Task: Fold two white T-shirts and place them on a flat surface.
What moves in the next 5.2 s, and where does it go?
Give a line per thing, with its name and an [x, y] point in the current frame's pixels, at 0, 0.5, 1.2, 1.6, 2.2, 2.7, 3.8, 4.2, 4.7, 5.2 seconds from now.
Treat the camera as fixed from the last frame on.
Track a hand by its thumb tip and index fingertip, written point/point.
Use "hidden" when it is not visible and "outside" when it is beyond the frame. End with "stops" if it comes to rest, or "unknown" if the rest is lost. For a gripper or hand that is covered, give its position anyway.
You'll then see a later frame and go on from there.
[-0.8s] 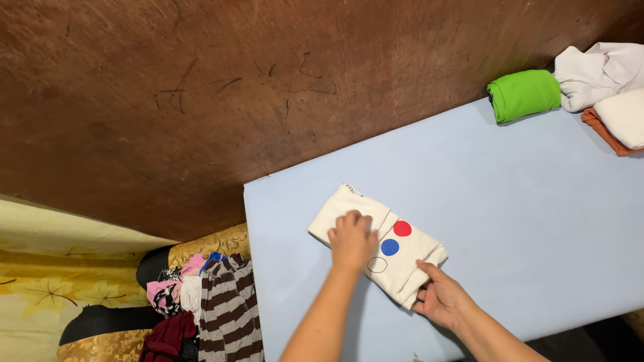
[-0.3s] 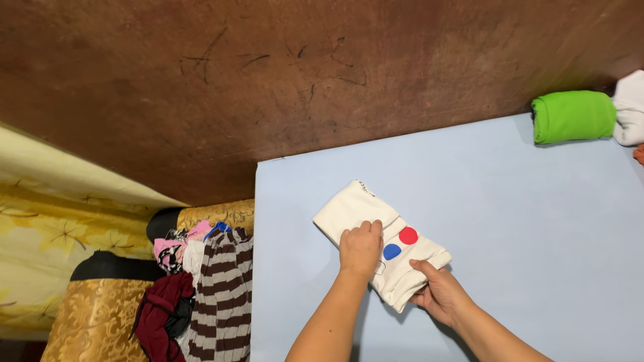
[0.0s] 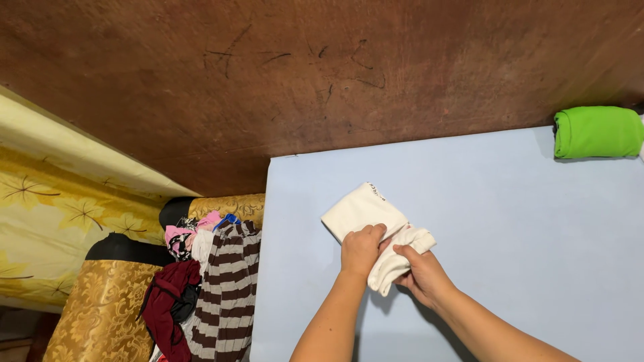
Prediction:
white T-shirt with colored dots: [376, 231] [367, 223] [365, 220] [365, 221] [363, 219] [366, 220] [409, 293] [462, 297] outside outside
left hand: [388, 240]/[383, 230] [379, 238]/[383, 229] [384, 217]/[385, 213] [381, 239]/[381, 236] [372, 246]/[375, 237] [369, 259]/[366, 253] [373, 307]/[377, 267] [441, 325]/[440, 291] outside outside
right hand: [398, 246]/[389, 242] [392, 255]/[383, 238] [372, 264]/[369, 250] [369, 257]/[365, 247] [364, 247]/[362, 241] [379, 255]/[375, 242] [437, 307]/[446, 290] [500, 306]/[503, 281] outside outside

